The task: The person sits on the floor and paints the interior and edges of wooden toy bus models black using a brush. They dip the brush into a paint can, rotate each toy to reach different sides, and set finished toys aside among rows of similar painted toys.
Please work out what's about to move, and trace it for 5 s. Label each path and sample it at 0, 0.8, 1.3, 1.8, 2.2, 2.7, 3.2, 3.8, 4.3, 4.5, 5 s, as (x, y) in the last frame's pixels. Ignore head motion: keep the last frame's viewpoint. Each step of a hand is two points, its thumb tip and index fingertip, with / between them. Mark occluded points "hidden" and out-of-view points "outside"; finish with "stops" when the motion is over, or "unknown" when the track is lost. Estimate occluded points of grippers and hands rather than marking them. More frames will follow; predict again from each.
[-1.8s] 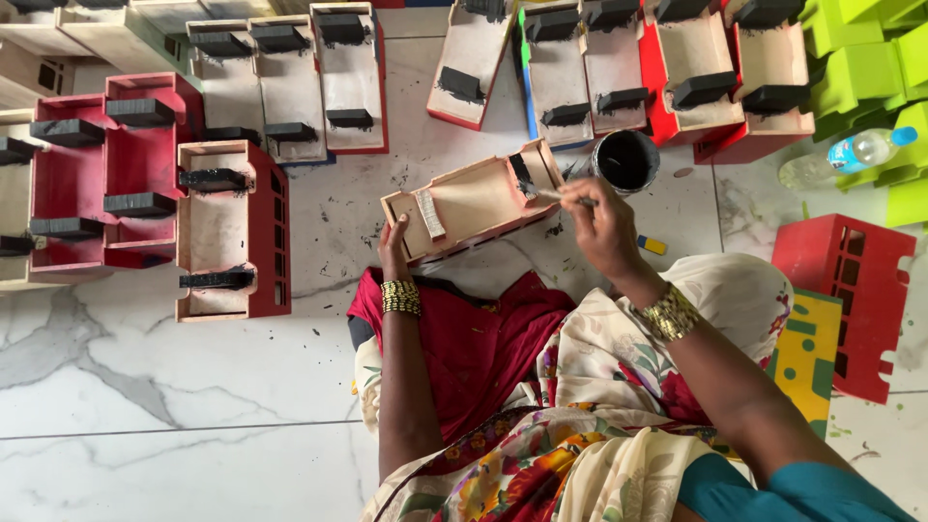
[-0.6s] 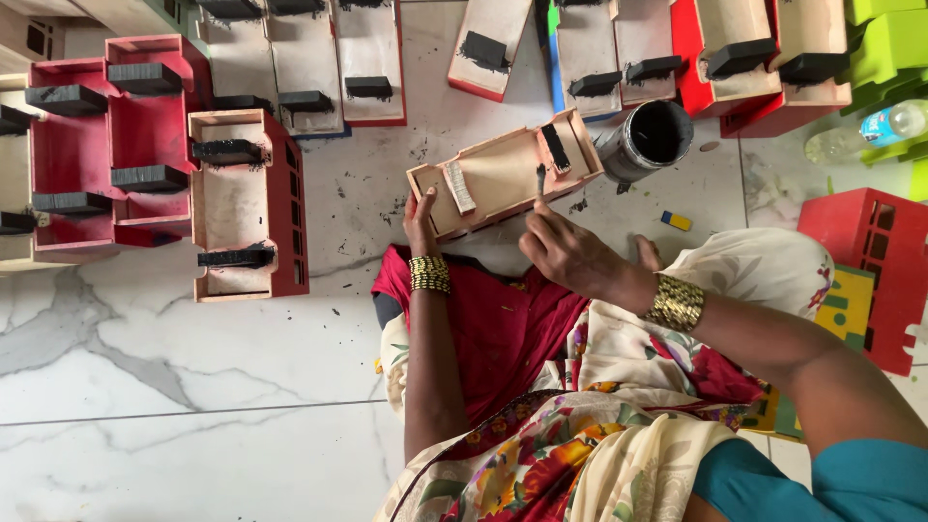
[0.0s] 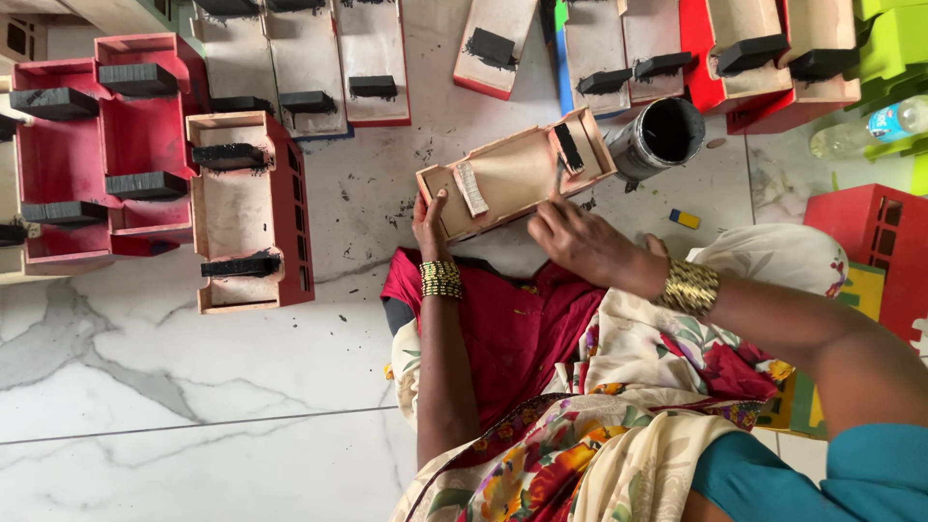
red wooden toy bus: (516, 175) (506, 176) (497, 179) stops
paintbrush: (558, 186) (585, 130) (603, 153) (612, 150) (602, 157) (622, 172) (622, 154) (610, 147) (614, 180) (620, 175) (612, 187)
left hand: (441, 185)/(431, 173) (432, 184)/(425, 172) (422, 187)/(419, 180) (418, 190)/(419, 185) stops
right hand: (552, 228)/(546, 221) (608, 150)/(605, 147) (620, 141)/(629, 141) (630, 144)/(639, 143) (617, 147)/(625, 150) (637, 165)/(647, 169) (639, 155)/(644, 158) (624, 148)/(628, 150) (631, 184)/(635, 185) (636, 182)/(641, 184) (628, 193)/(629, 191)

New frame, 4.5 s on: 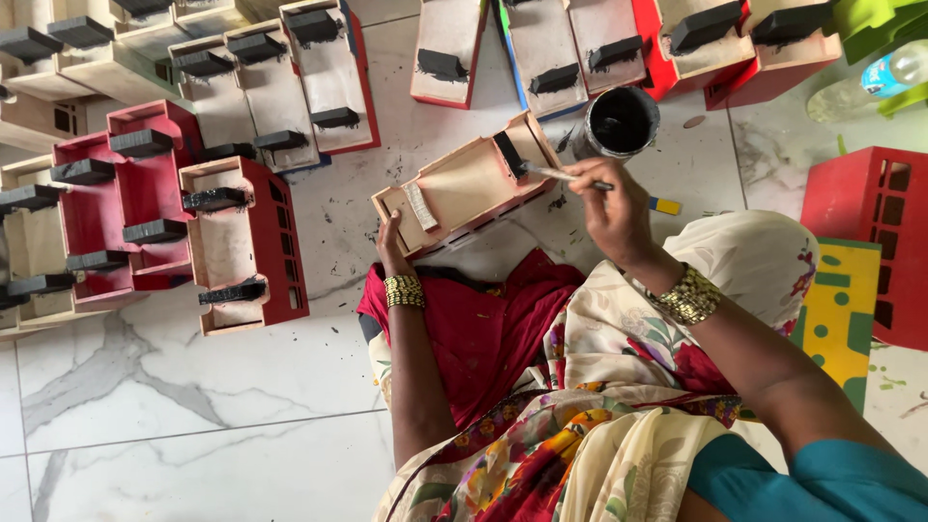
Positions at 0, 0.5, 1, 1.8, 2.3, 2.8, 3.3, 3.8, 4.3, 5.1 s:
red wooden toy bus: (467, 187) (469, 187) (469, 187) (454, 192) (429, 200) stops
paintbrush: (563, 175) (560, 187) (564, 157) (582, 134) (547, 179) (567, 173) (622, 117) (649, 114) (665, 113) (561, 124)
left hand: (393, 208)/(398, 203) (393, 205)/(399, 200) (394, 203)/(400, 200) (371, 191)/(381, 191) (348, 190)/(365, 201) (345, 192)/(357, 198) (351, 192)/(364, 200) (349, 193)/(361, 194) (345, 199)/(354, 198) (343, 201)/(354, 201)
right hand: (580, 180)/(583, 182) (577, 191)/(576, 189) (583, 161)/(585, 164) (596, 132)/(607, 129) (562, 176)/(570, 180) (577, 171)/(586, 171) (632, 117)/(624, 115) (665, 109)/(674, 100) (698, 104)/(706, 96) (577, 123)/(582, 116)

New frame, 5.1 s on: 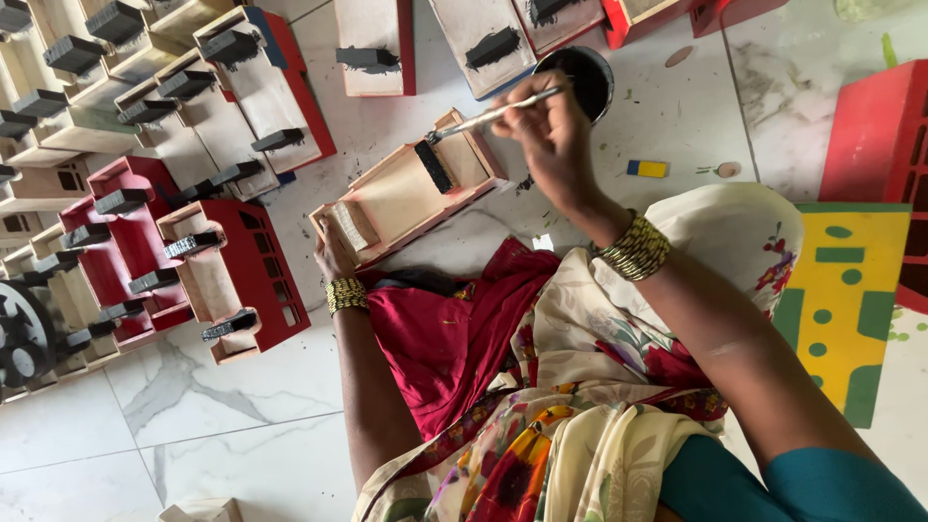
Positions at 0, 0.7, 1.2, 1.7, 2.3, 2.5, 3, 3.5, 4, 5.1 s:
red wooden toy bus: (409, 191) (445, 171) (453, 175) (455, 178) (386, 151) (373, 157) (387, 189) (371, 165) (364, 174) (385, 176)
paintbrush: (493, 113) (538, 114) (582, 102) (590, 94) (593, 82) (599, 80) (593, 88) (594, 92) (595, 94) (450, 215)
left hand: (317, 212)/(333, 205) (386, 237)/(366, 241) (446, 148)/(435, 118) (427, 159)/(425, 127) (381, 147)/(342, 136) (365, 154)/(340, 142) (425, 210)/(359, 208) (430, 203)/(352, 194) (416, 221)/(343, 207) (390, 123)/(327, 89)
right hand: (511, 109)/(515, 100) (584, 108)/(589, 97) (627, 99)/(631, 91) (639, 90)/(639, 83) (642, 83)/(647, 79) (645, 85)/(652, 78) (642, 89)/(647, 85) (644, 93)/(649, 89) (644, 95)/(648, 91) (472, 212)/(478, 221)

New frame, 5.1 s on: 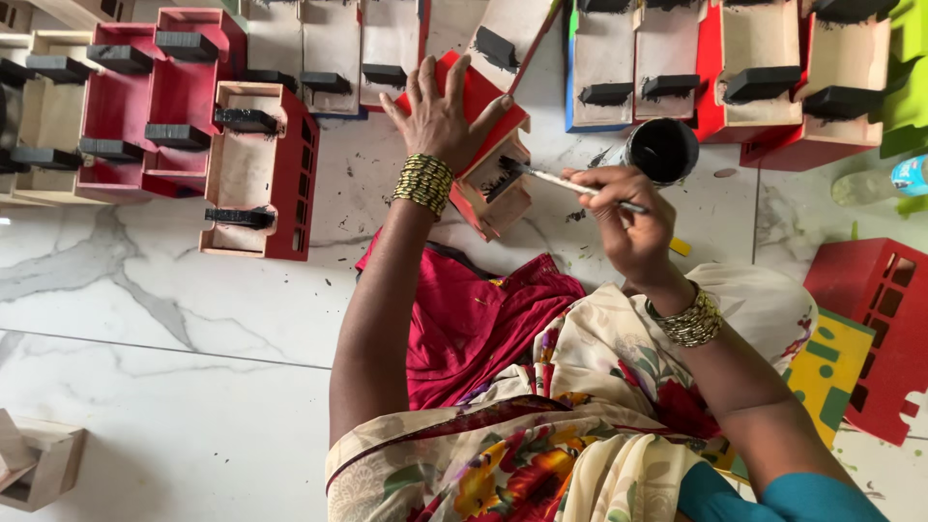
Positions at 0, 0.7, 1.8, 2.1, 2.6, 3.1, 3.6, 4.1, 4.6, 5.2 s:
red wooden toy bus: (471, 149) (480, 149) (498, 149) stops
paintbrush: (573, 186) (550, 215) (563, 212) (587, 194) (590, 192) (594, 189) (576, 209) (582, 218) (602, 210) (592, 205)
left hand: (508, 106)/(463, 54) (518, 109)/(470, 57) (552, 119)/(506, 63) (557, 119)/(509, 61) (560, 120)/(514, 61) (561, 121)/(515, 64) (562, 120)/(520, 61) (562, 120)/(517, 60) stops
right hand: (591, 192)/(599, 199) (565, 219)/(563, 227) (571, 222)/(574, 228) (595, 202)/(597, 207) (597, 200)/(599, 206) (604, 196)/(603, 202) (585, 221)/(581, 224) (596, 219)/(598, 228) (609, 214)/(611, 227) (601, 210)/(601, 218)

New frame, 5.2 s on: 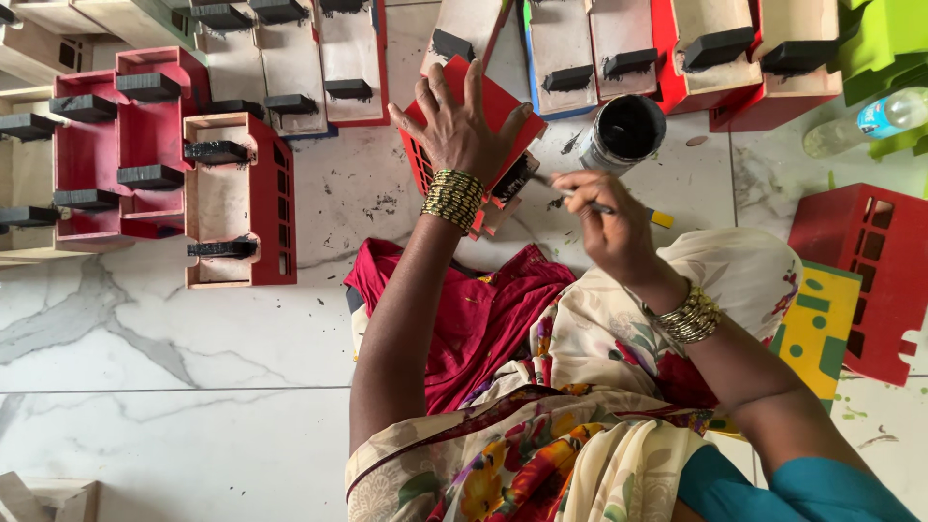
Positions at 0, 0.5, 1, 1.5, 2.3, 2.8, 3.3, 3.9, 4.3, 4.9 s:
paintbrush: (566, 190) (559, 203) (553, 207) (561, 211) (547, 222) (576, 205) (584, 185) (585, 180) stops
right hand: (575, 194)/(576, 202) (574, 208)/(577, 217) (568, 208)/(569, 217) (579, 213)/(580, 221) (565, 231)/(563, 236) (593, 215)/(595, 225) (595, 189)/(598, 201) (600, 177)/(601, 187) stops

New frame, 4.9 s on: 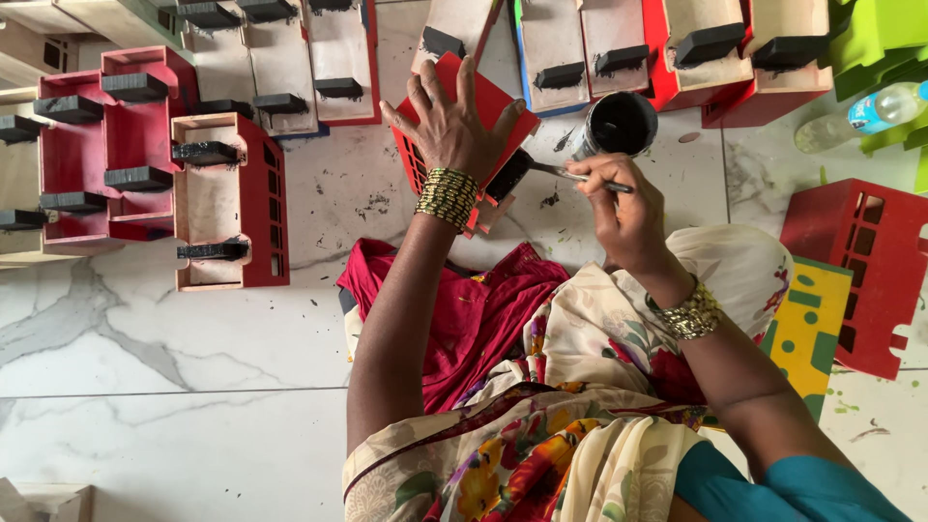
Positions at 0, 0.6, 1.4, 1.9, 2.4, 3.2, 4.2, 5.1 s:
red wooden toy bus: (470, 142) (471, 142) (472, 142) (470, 144) (451, 148) (451, 146) (462, 145) (463, 146)
paintbrush: (577, 175) (579, 177) (555, 200) (559, 211) (570, 184) (534, 193) (559, 168) (568, 180)
left hand: (520, 109)/(464, 59) (523, 107)/(467, 54) (520, 109)/(466, 57) (521, 110)/(465, 57) (495, 112)/(440, 63) (492, 116)/(441, 66) (509, 118)/(456, 67) (511, 117)/(458, 67)
right hand: (594, 177)/(594, 186) (591, 182)/(592, 191) (567, 201)/(572, 208) (570, 212)/(574, 220) (585, 192)/(588, 203) (543, 197)/(543, 206) (563, 164)/(563, 174) (581, 177)/(581, 185)

